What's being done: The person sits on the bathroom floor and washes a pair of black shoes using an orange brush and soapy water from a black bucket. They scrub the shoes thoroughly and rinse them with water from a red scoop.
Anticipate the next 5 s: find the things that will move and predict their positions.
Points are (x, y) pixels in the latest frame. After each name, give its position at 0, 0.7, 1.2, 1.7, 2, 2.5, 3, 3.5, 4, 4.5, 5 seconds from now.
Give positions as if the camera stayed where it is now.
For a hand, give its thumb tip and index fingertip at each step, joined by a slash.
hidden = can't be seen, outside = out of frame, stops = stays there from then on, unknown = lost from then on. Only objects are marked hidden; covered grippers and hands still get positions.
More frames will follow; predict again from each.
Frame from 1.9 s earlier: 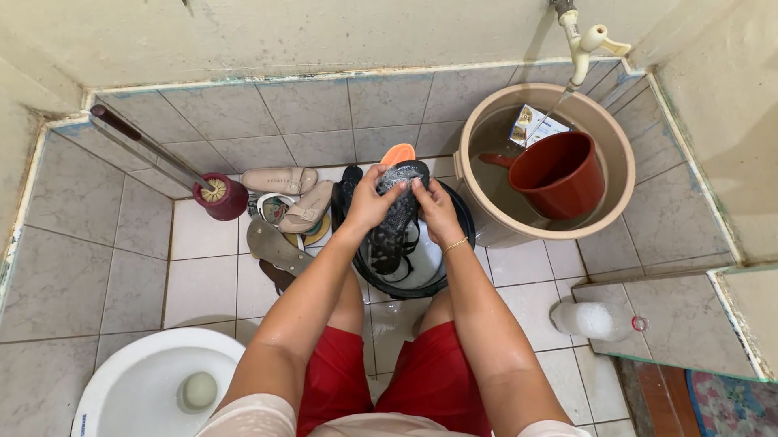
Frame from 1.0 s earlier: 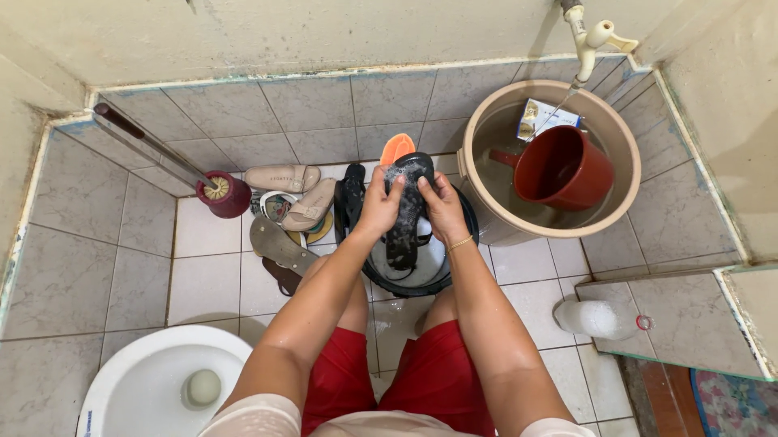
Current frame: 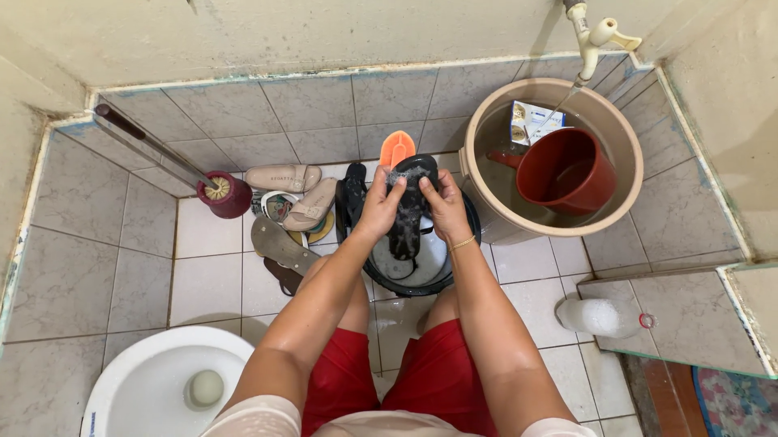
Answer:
orange scrub brush: (396, 151) (392, 156) (388, 155) (365, 155) (424, 176) (406, 149) (417, 186) (411, 160) (409, 150) (379, 154) (395, 165)
black strappy sandal: (408, 208) (412, 213) (407, 215) (398, 214) (399, 236) (409, 222) (415, 236) (421, 227) (418, 218) (415, 203) (411, 211)
left hand: (403, 180)/(400, 173) (405, 186)/(399, 180) (400, 183)/(397, 175) (364, 156)/(363, 158) (425, 201)/(422, 157) (419, 163)/(404, 128) (424, 205)/(416, 167) (422, 177)/(402, 147) (426, 159)/(404, 128) (385, 144)/(376, 133) (408, 162)/(402, 140)
right hand: (423, 182)/(426, 180) (419, 182)/(421, 181) (416, 185)/(417, 174) (404, 195)/(397, 190) (402, 200)/(406, 184) (406, 206)/(419, 180) (403, 202)/(411, 181) (413, 192)/(420, 171) (409, 203)/(419, 176) (411, 198)/(426, 169) (414, 198)/(424, 172)

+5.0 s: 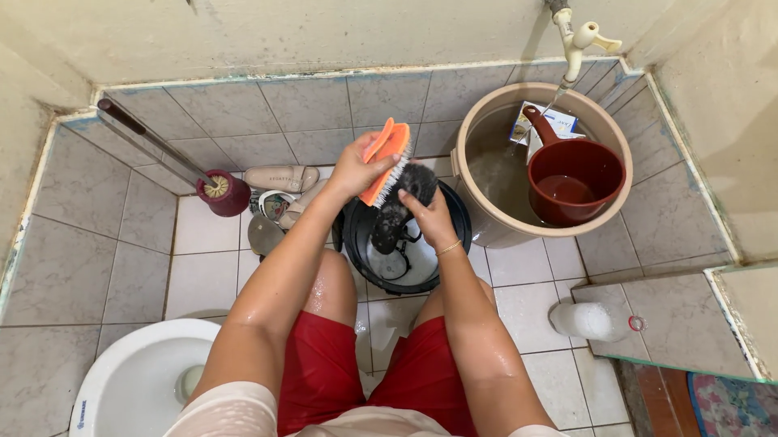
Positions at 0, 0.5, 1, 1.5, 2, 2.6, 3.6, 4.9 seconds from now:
orange scrub brush: (385, 160) (425, 163) (439, 168) (411, 155) (410, 160) (411, 152) (413, 156) (368, 149)
black strappy sandal: (401, 206) (417, 204) (409, 228) (423, 190) (420, 194) (420, 194) (421, 194) (412, 184)
left hand: (398, 157)/(393, 137) (434, 182)/(422, 147) (454, 173)/(444, 147) (422, 164)/(411, 137) (420, 171)/(407, 144) (418, 167)/(406, 136) (423, 171)/(411, 144) (391, 186)/(391, 169)
right hand: (403, 193)/(415, 169) (412, 192)/(418, 176) (417, 187)/(422, 170) (410, 190)/(415, 180) (410, 203)/(416, 193) (410, 195)/(414, 190) (408, 189)/(414, 176) (458, 175)/(433, 178)

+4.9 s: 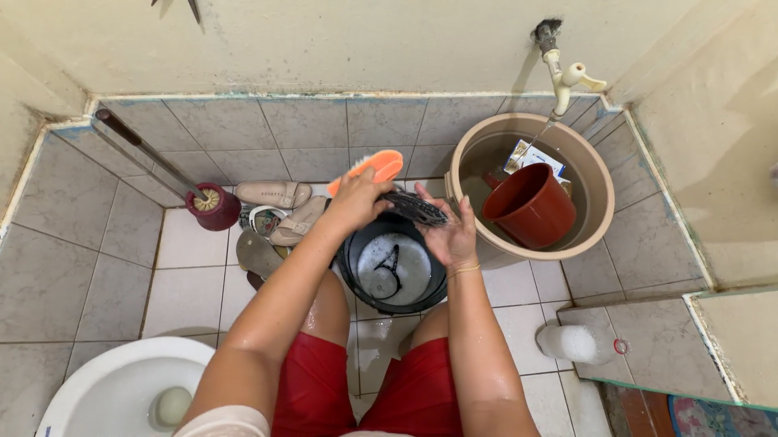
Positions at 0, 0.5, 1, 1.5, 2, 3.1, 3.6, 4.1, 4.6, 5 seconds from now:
orange scrub brush: (370, 170) (396, 183) (418, 190) (407, 179) (341, 156) (432, 175) (451, 176) (433, 220) (428, 211) (433, 218)
black strappy sandal: (412, 206) (406, 231) (406, 172) (404, 203) (387, 202) (402, 220) (403, 230) (403, 258) (414, 255) (417, 259)
left hand: (391, 207)/(392, 191) (398, 216)/(401, 216) (419, 215)/(419, 163) (411, 199)/(403, 158) (344, 134)/(339, 119) (420, 175)/(440, 150) (454, 180)/(449, 155) (445, 246)/(440, 219) (431, 235)/(418, 205) (439, 235)/(431, 214)
right hand: (459, 200)/(434, 202) (401, 231)/(395, 218) (410, 228)/(413, 211) (408, 233)/(408, 210) (404, 245)/(393, 223) (416, 234)/(402, 222) (387, 241)/(390, 224) (405, 226)/(404, 217) (402, 235)/(402, 230) (406, 238)/(404, 230)

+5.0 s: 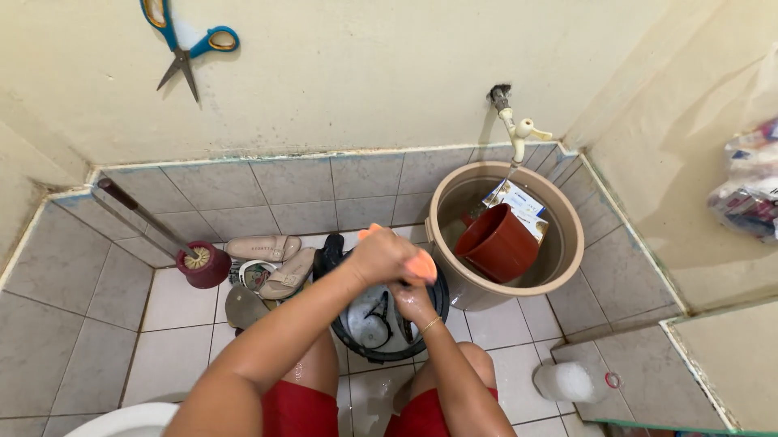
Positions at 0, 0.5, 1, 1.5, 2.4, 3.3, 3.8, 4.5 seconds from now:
orange scrub brush: (411, 260) (405, 248) (393, 218) (398, 216) (393, 224) (365, 271) (354, 267) (378, 222)
black strappy sandal: (401, 303) (404, 287) (406, 276) (390, 273) (388, 265) (404, 271) (390, 264) (379, 256)
left hand: (418, 276)/(409, 257) (419, 267)/(401, 241) (410, 231)/(395, 221) (433, 274)/(421, 247) (412, 253)/(393, 235) (380, 257)/(370, 264) (352, 265)/(347, 264) (394, 242)/(385, 226)
right hand: (389, 283)/(387, 276) (391, 286)/(391, 282) (395, 277)/(393, 278) (437, 244)/(403, 238) (430, 241)/(401, 233) (430, 244)/(401, 241) (421, 239)/(393, 235) (412, 231)/(388, 231)

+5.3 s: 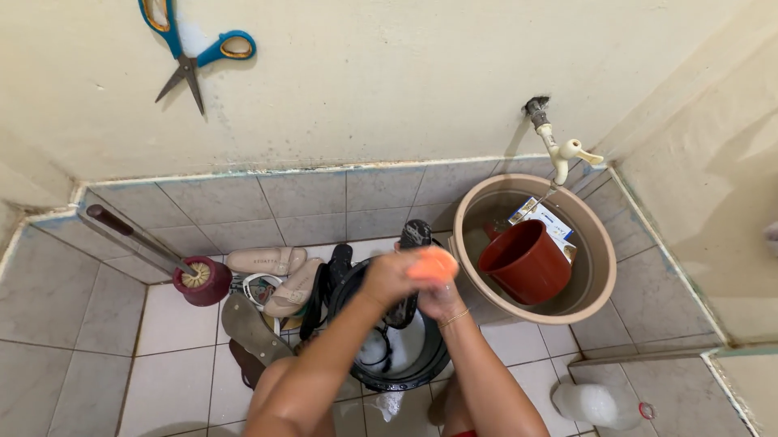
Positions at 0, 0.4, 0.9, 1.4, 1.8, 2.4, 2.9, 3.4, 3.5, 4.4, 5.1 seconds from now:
orange scrub brush: (429, 266) (393, 235) (390, 246) (386, 247) (378, 275) (391, 235) (420, 264) (419, 267) (396, 246) (440, 291) (438, 296)
black strappy sandal: (408, 277) (414, 263) (424, 243) (425, 238) (428, 242) (401, 267) (409, 262) (414, 277) (409, 280) (409, 273) (410, 272)
left hand: (436, 281)/(419, 258) (409, 252)/(387, 242) (402, 274)/(390, 248) (400, 253)/(395, 236) (395, 253)/(384, 258) (404, 251)/(391, 217) (432, 280)/(421, 244) (435, 282)/(421, 247) (413, 259)/(395, 229) (449, 312)/(443, 271) (441, 301)/(430, 265)
right hand: (433, 245)/(398, 246) (450, 245)/(421, 238) (455, 237)/(431, 230) (436, 243)/(409, 238) (432, 250)/(416, 245) (418, 258)/(395, 262) (427, 260)/(407, 257) (425, 260)/(407, 263) (424, 261)/(407, 265) (427, 259)/(414, 257) (424, 269)/(416, 261)

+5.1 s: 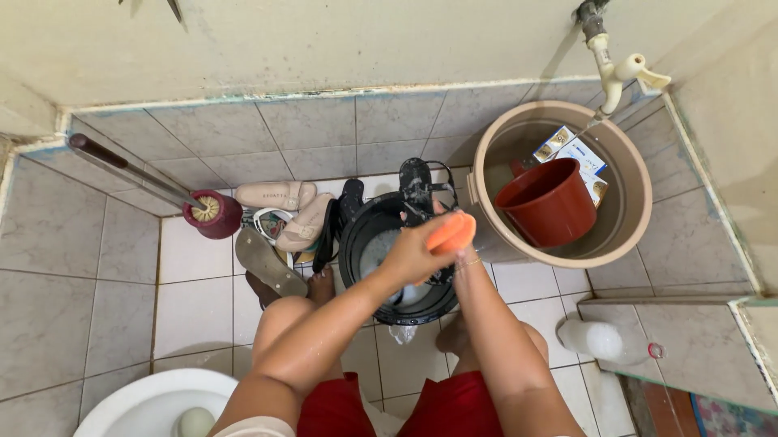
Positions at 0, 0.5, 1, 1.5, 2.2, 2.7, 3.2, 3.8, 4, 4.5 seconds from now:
orange scrub brush: (450, 234) (409, 183) (373, 167) (386, 190) (386, 184) (406, 208) (387, 204) (398, 222) (358, 182) (372, 225)
black strappy sandal: (421, 206) (418, 224) (404, 197) (423, 214) (385, 202) (374, 188) (369, 191) (371, 202) (376, 217) (424, 228)
left hand: (452, 240)/(442, 200) (431, 207)/(413, 173) (385, 175)/(365, 143) (400, 185)/(380, 163) (397, 194)/(379, 166) (417, 215)/(404, 190) (388, 219)/(381, 188) (398, 234)/(399, 209) (366, 195)/(352, 172) (386, 230)/(380, 220)
right hand: (435, 204)/(427, 195) (431, 205)/(420, 208) (451, 195)/(424, 184) (442, 204)/(424, 200) (419, 189)/(394, 191) (411, 205)/(399, 200) (394, 222)/(389, 214) (396, 227)/(391, 216) (396, 232)/(391, 221) (453, 225)/(455, 220)

